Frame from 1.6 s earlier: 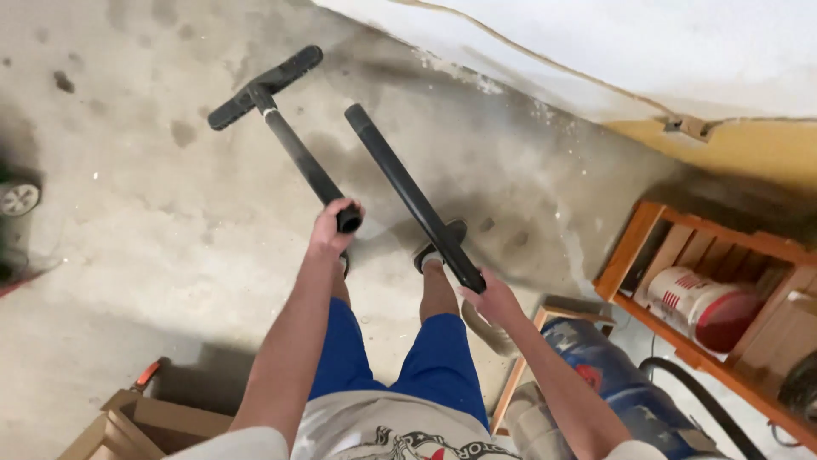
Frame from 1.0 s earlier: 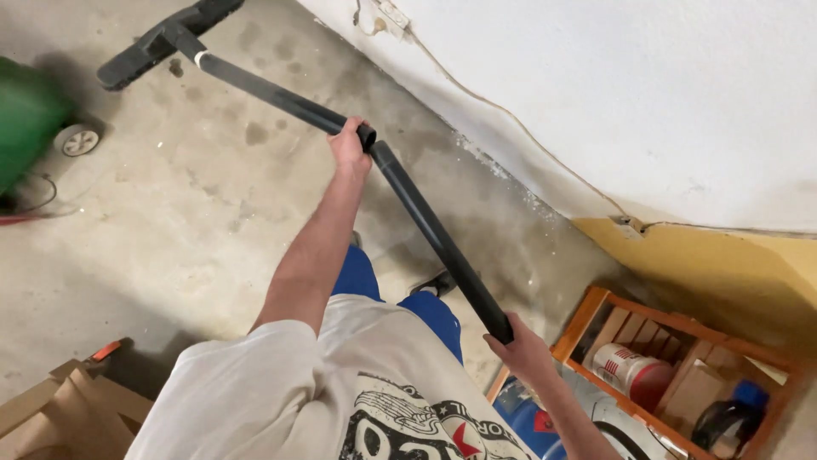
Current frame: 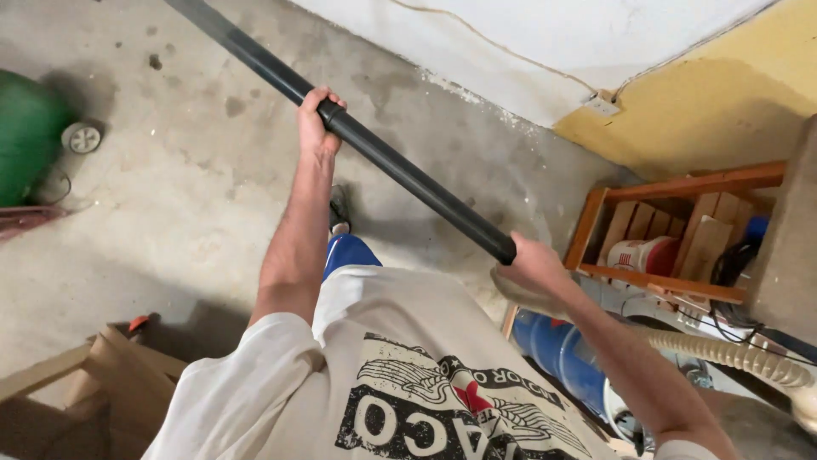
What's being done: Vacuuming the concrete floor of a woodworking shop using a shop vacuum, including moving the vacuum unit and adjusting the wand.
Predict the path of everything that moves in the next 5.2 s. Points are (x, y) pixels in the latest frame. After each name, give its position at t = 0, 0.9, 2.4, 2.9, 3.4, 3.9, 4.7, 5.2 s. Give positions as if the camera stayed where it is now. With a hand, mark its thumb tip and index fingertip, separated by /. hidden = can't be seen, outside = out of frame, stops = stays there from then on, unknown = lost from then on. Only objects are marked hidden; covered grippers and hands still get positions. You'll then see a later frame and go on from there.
black vacuum tube with floor nozzle: (236, 42) (352, 189) (189, 68) (166, 68) (297, 207) (239, 183) (192, 186) (359, 285)
black vacuum wand tube: (421, 185) (411, 254) (250, 113) (222, 106) (387, 261) (323, 232) (277, 220) (456, 330)
beige ribbed vacuum hose: (689, 345) (620, 321) (318, 164) (282, 153) (514, 292) (448, 279) (348, 259) (532, 309)
left hand: (329, 92)/(325, 96) (441, 265)/(427, 272) (283, 141)/(287, 146) (264, 162)/(258, 138) (433, 287)/(436, 283) (366, 246)/(366, 243) (331, 247)/(327, 224) (498, 348)/(503, 343)
right hand: (485, 273)/(506, 253) (433, 296)/(445, 296) (266, 140)/(280, 128) (233, 133)/(246, 126) (426, 297)/(426, 273) (347, 261)/(355, 242) (297, 249)/(301, 228) (508, 366)/(502, 337)

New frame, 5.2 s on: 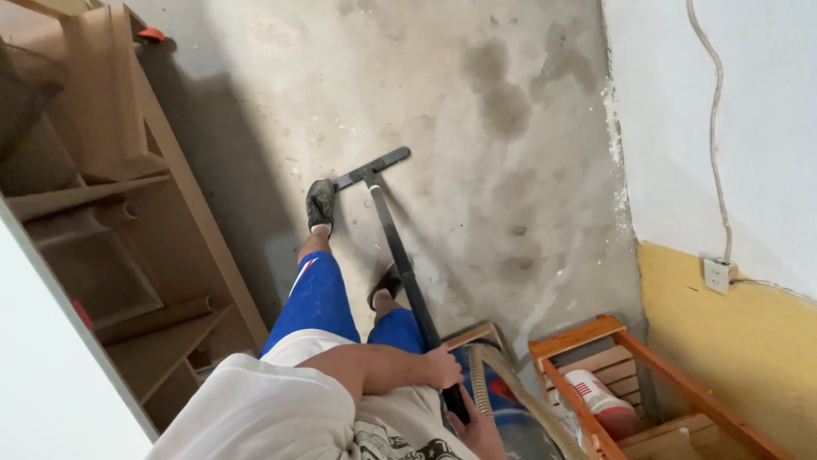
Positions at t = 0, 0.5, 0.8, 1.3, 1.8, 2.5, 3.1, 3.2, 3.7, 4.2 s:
black vacuum tube with floor nozzle: (384, 215) (266, 25) (257, 19) (240, 9) (315, 189) outside (181, 12) (227, 57) (420, 206) (306, 75)
black vacuum wand tube: (428, 332) (331, 124) outside (304, 108) (394, 287) (204, 61) (261, 108) (306, 159) (447, 332) (392, 181)
beige ribbed vacuum hose: (511, 383) (389, 238) (327, 134) (358, 220) (463, 403) (285, 165) (335, 214) (371, 259) (502, 386) hidden
left hand: (448, 379)/(455, 378) (354, 163)/(360, 156) (262, 89)/(265, 70) (332, 167)/(343, 144) (426, 317)/(432, 313) (230, 145)/(226, 118) (290, 192)/(290, 173) (324, 211)/(327, 192) (436, 367)/(455, 351) (406, 225)/(413, 201)
right hand: (447, 406)/(461, 377) (347, 177)/(357, 161) (239, 30)/(263, 18) (313, 159)/(328, 144) (411, 346)/(424, 321) (223, 108)/(243, 93) (283, 155)/(300, 138) (328, 206)/(344, 188) (452, 392)/(469, 371) (422, 235)/(428, 209)

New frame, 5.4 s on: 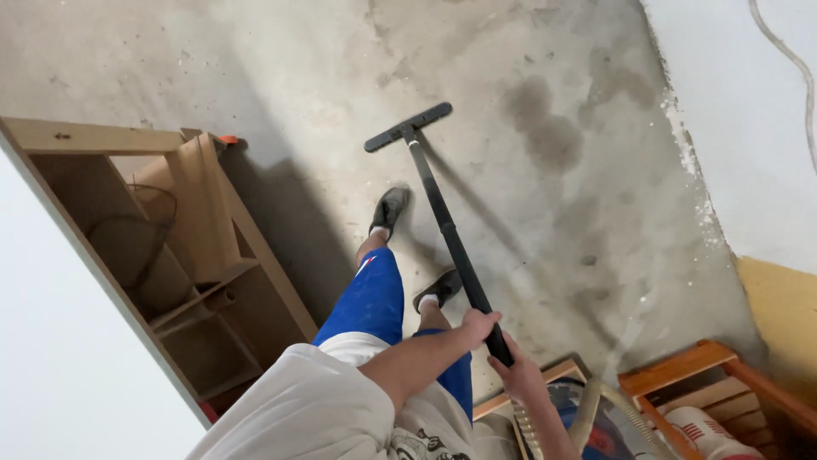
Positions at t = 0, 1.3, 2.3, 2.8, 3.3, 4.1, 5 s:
black vacuum tube with floor nozzle: (425, 172) (609, 168) outside outside outside outside outside
black vacuum wand tube: (475, 291) (578, 292) outside outside (582, 119) outside (472, 74)
beige ribbed vacuum hose: (594, 396) (702, 411) (702, 181) (702, 47) hidden hidden (606, 178)
left hand: (500, 308)/(490, 314) (563, 317)/(569, 317) outside outside (582, 165)/(600, 151) outside (479, 134)/(488, 123)
right hand: (490, 356)/(501, 326) (589, 355)/(601, 345) outside outside (628, 160)/(634, 149) outside (492, 106)/(502, 99)

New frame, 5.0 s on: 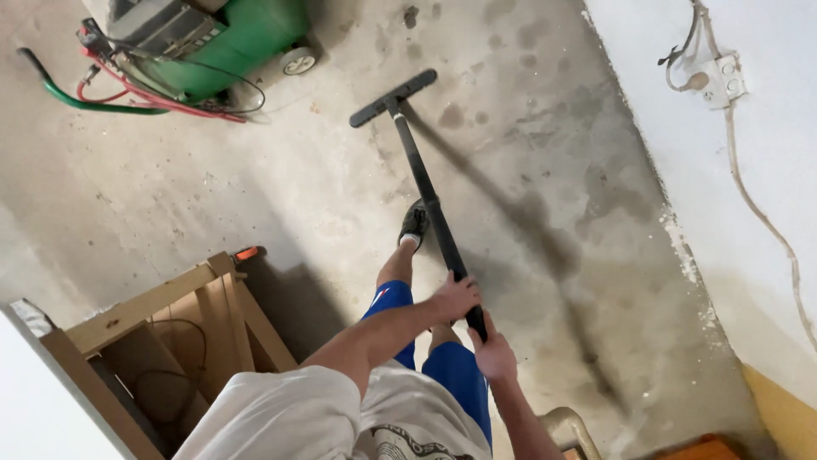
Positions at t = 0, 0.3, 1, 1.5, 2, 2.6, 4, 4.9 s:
black vacuum tube with floor nozzle: (410, 144) (368, 27) (362, 120) (382, 284) (404, 288) (405, 310) outside outside
black vacuum wand tube: (457, 266) (404, 123) (412, 222) (429, 375) (436, 382) (435, 394) outside outside
beige ribbed vacuum hose: (568, 422) (493, 380) (454, 342) outside outside outside outside outside
left hand: (466, 310)/(475, 297) (414, 184)/(422, 158) (407, 255)/(413, 242) (388, 329)/(394, 312) (367, 354)/(371, 339) (364, 341)/(370, 328) outside/(524, 458) outside
right hand: (470, 326)/(483, 306) (412, 175)/(428, 163) (422, 270)/(441, 256) (439, 435)/(458, 412) (439, 441)/(457, 421) (433, 441)/(456, 421) outside outside

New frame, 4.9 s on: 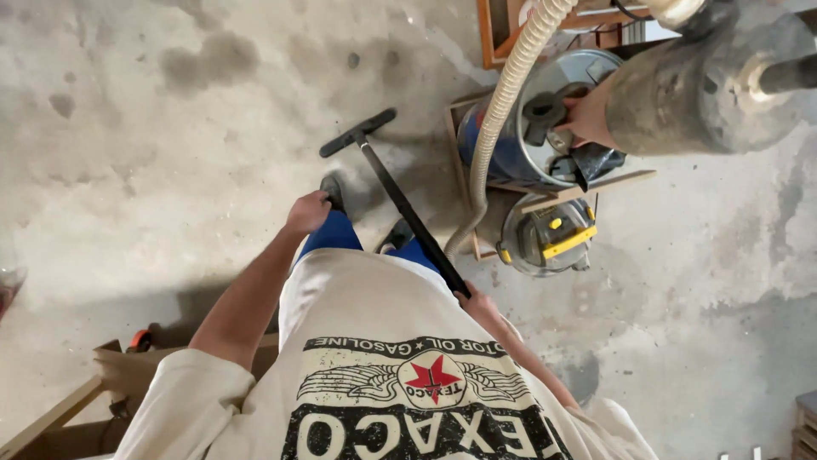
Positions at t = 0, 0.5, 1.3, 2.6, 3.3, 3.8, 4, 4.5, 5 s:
black vacuum tube with floor nozzle: (377, 164) (348, 231) (261, 220) (356, 141) (388, 65) (455, 99) (495, 117) (566, 147) (611, 107)
black vacuum wand tube: (434, 252) (429, 281) (329, 207) hidden (369, 101) (455, 138) (498, 162) (596, 213) (600, 195)
beige ribbed vacuum hose: (492, 128) (479, 209) (409, 174) (478, 55) (516, 55) (580, 109) (601, 123) (646, 186) (719, 123)
shop vacuum cart with blue drum and cyclone: (543, 134) (543, 134) (543, 134) (532, 129) (578, 148) (620, 171) (647, 180) (693, 194) (693, 194)
left hand: (329, 200)/(327, 193) (342, 242)/(344, 238) (340, 225)/(340, 205) (348, 138)/(344, 118) (380, 137)/(389, 102) (453, 159)/(474, 142) (494, 178)/(516, 163) (595, 227)/(606, 223) (577, 236)/(582, 238)
right hand: (453, 291)/(464, 281) (460, 318)/(463, 298) (360, 297)/(356, 275) (494, 211)/(500, 211) (538, 225)/(541, 229) (579, 226)/(577, 231) (595, 234)/(593, 236) (649, 294)/(635, 286) (617, 236)/(622, 250)

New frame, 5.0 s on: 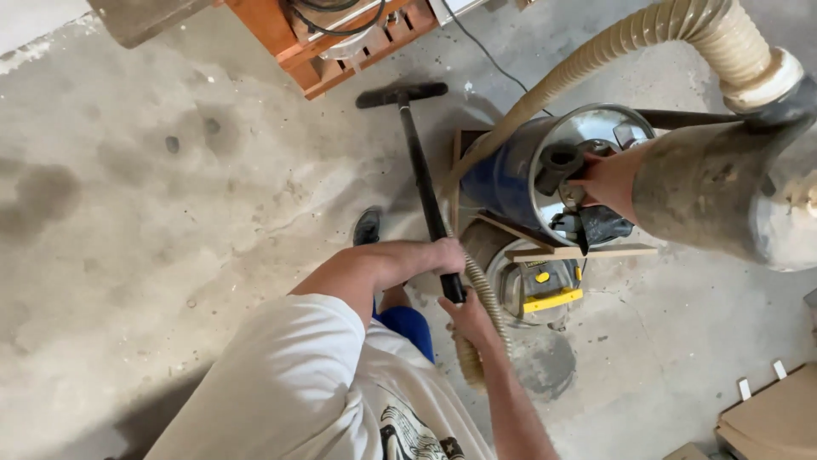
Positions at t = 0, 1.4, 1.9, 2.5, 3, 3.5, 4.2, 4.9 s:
black vacuum tube with floor nozzle: (410, 130) (410, 135) (381, 213) (326, 159) (347, 229) (233, 165) (309, 273) (282, 265)
black vacuum wand tube: (437, 230) (429, 235) (434, 307) (388, 242) (429, 292) (307, 205) (405, 292) (366, 278)
beige ribbed vacuum hose: (511, 124) (513, 142) (493, 208) (458, 144) (482, 180) (468, 161) (425, 189) (480, 178)
left hand: (445, 270)/(450, 271) (438, 263)/(441, 265) (449, 335)/(459, 330) (414, 271)/(418, 265) (436, 311)/(438, 300) (340, 223)/(350, 205) (444, 294)/(442, 284) (416, 287)/(407, 264)
right hand: (432, 299)/(460, 299) (432, 289)/(442, 290) (458, 372)/(468, 352) (401, 302)/(417, 280) (459, 346)/(470, 316) (330, 247)/(332, 222) (449, 332)/(447, 300) (405, 307)/(398, 287)

